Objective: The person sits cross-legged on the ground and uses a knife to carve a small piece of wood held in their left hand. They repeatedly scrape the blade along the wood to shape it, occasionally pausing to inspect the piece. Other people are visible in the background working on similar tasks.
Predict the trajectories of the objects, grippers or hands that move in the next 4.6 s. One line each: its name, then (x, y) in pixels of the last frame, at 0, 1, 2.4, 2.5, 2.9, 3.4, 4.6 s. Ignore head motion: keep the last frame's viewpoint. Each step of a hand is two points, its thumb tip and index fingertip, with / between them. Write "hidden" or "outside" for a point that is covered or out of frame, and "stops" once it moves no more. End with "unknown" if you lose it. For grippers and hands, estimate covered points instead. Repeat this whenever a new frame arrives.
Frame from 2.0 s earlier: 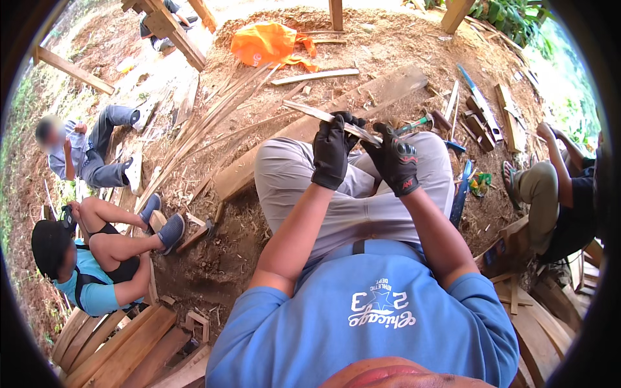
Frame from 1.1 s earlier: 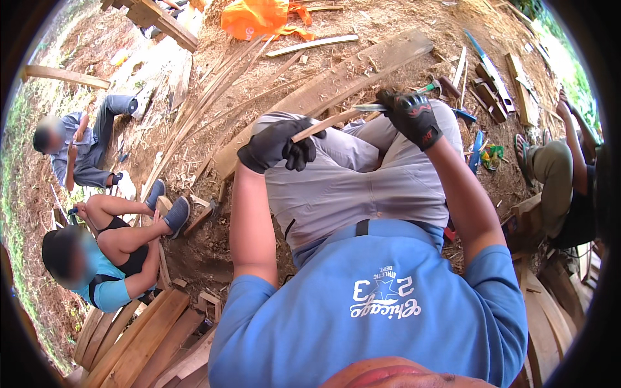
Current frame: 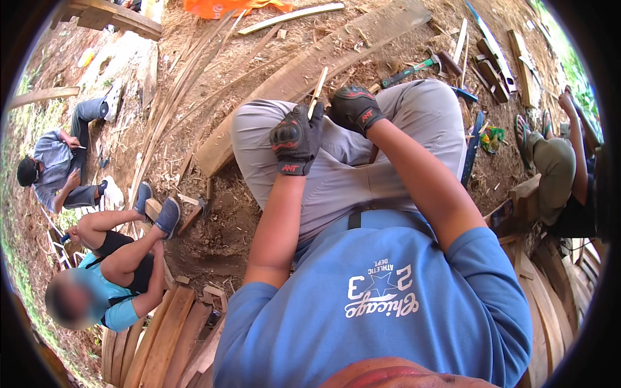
thin pale wooden stick: (315, 99) (323, 99) (340, 90) (339, 93) (328, 98) stops
carving knife with wooden handle: (332, 105) (342, 92) (408, 87) (411, 90) (400, 96) stops
left hand: (321, 106)/(306, 115) (329, 112)/(312, 121) (283, 101)/(303, 119) (281, 102)/(307, 120) (258, 111)/(301, 120) (270, 109)/(301, 120) (254, 112)/(296, 111)
right hand: (336, 108)/(339, 107) (348, 94)/(350, 93) (395, 72)/(385, 69) (399, 74)/(387, 70) (392, 77)/(379, 78) (389, 83)/(380, 81) (382, 93)/(387, 100)

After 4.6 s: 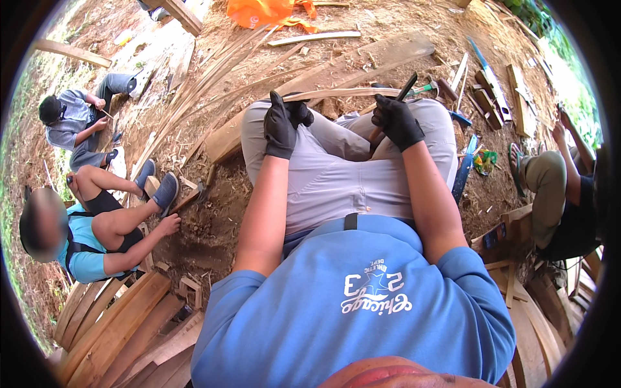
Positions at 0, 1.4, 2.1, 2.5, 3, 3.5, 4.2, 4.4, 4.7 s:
thin pale wooden stick: (335, 92) (295, 81) (293, 85) (295, 86) (299, 88) (290, 87) (299, 95) (312, 99) (317, 99)
carving knife with wooden handle: (395, 105) (342, 97) (328, 86) (319, 80) (303, 88) (300, 87) (304, 93) (320, 96) (321, 99)
left hand: (271, 93)/(305, 100) (277, 73)/(274, 78) (283, 79)/(282, 87) (284, 83)/(281, 88) (289, 86)/(287, 91) (285, 84)/(281, 88) (297, 97)/(291, 99) (311, 106)/(302, 102) (320, 110)/(309, 105)
right hand: (380, 97)/(383, 103) (344, 103)/(345, 104) (307, 91)/(309, 92) (323, 91)/(325, 91) (311, 94)/(311, 96) (316, 94)/(317, 93) (315, 98)/(314, 97) (327, 104)/(327, 104) (331, 108)/(331, 108)

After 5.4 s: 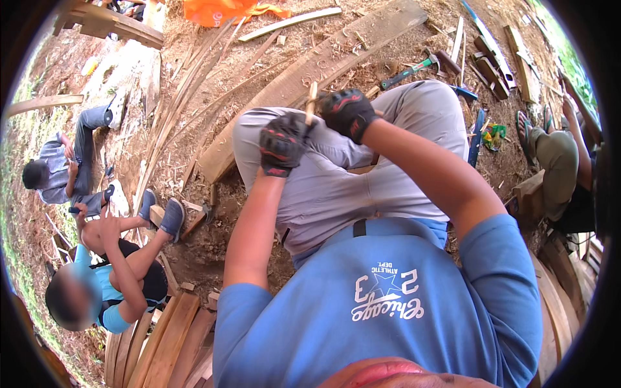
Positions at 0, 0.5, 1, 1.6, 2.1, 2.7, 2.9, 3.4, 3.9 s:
thin pale wooden stick: (310, 110) (319, 110) (323, 115) (325, 115) (324, 110) (326, 111) (325, 111) (334, 111) (327, 109)
carving knife with wooden handle: (320, 100) (333, 121) (341, 127) (354, 126) (346, 115) (344, 114) (343, 114) (349, 112) (349, 114)
left hand: (314, 126)/(302, 122) (331, 136)/(316, 138) (336, 142)/(327, 144) (339, 140)/(335, 142) (339, 136)/(333, 139) (342, 131)/(329, 134) (342, 125)/(327, 133) (347, 132)/(333, 136) (346, 128)/(329, 134)
right hand: (330, 110)/(330, 105) (336, 132)/(339, 129) (343, 135)/(349, 131) (355, 128)/(360, 126) (352, 124)/(353, 121) (345, 120)/(351, 117) (344, 119)/(349, 117) (352, 111)/(354, 110) (353, 124)/(359, 123)

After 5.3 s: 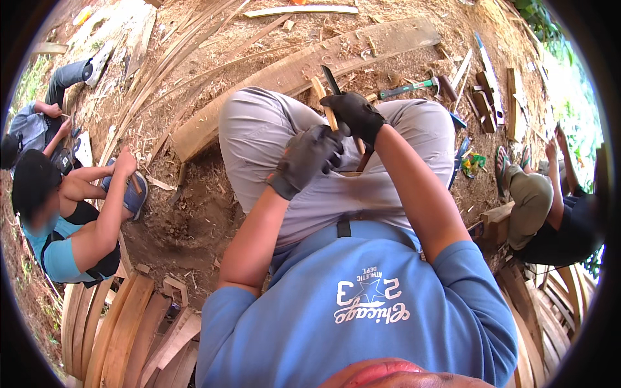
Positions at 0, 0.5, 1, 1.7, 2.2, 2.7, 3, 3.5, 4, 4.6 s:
carving knife with wooden handle: (343, 105) (341, 114) (338, 116) (339, 119) (340, 107) (340, 113) (338, 106) (340, 112) (345, 109) (337, 108)
left hand: (342, 129)/(337, 143) (325, 120)/(332, 139) (325, 125)/(328, 144) (335, 127)/(342, 146) (336, 123)/(344, 141) (331, 119)/(339, 128) (331, 116)/(342, 127) (327, 114)/(338, 123) (326, 110)/(334, 116) (321, 111)/(325, 118)
right hand: (332, 116)/(324, 108) (346, 120)/(350, 119) (343, 116)/(347, 117) (344, 123)/(348, 122) (343, 103)/(346, 103) (346, 119)/(348, 116) (343, 107)/(345, 107) (344, 121)/(345, 116) (346, 124)/(345, 117) (344, 110)/(343, 108)

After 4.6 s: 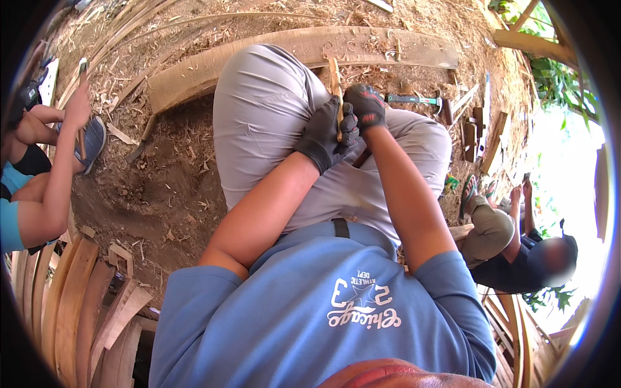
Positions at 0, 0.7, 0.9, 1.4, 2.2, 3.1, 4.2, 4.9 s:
thin pale wooden stick: (338, 99) (343, 98) (343, 98) (340, 100) (339, 98) (347, 95) (356, 98) (359, 99)
carving knife with wooden handle: (344, 97) (349, 100) (348, 98) (344, 100) (338, 92) (345, 74) (354, 79) (355, 75)
left hand: (340, 98)/(347, 108) (344, 102)/(350, 107) (343, 101)/(349, 108) (341, 102)/(346, 109) (338, 100)/(346, 108) (345, 95)/(355, 105) (353, 81)/(364, 91) (357, 80)/(365, 89)
right hand: (351, 101)/(350, 99) (349, 114)/(354, 110) (349, 110)/(354, 105) (346, 111)/(350, 106) (344, 100)/(345, 97) (351, 87)/(351, 85) (360, 85)/(360, 83) (359, 80)/(358, 79)

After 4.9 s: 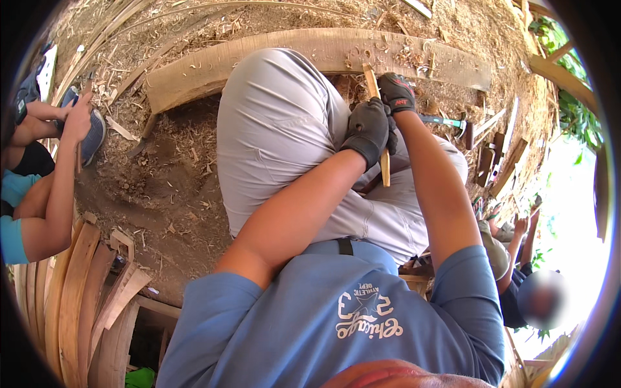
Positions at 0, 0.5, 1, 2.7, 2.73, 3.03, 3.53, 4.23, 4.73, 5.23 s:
carving knife with wooden handle: (378, 82) (380, 86) (377, 85) (373, 79) (372, 87) (376, 87) (372, 80) (372, 68) (376, 84) (372, 75)
right hand: (382, 90)/(381, 88) (386, 101)/(382, 97) (381, 95)/(382, 94) (375, 97)/(375, 94) (377, 99)/(376, 96) (380, 99)/(383, 96) (374, 91)/(376, 90) (370, 87)/(372, 84) (376, 99)/(374, 95) (371, 90)/(372, 86)

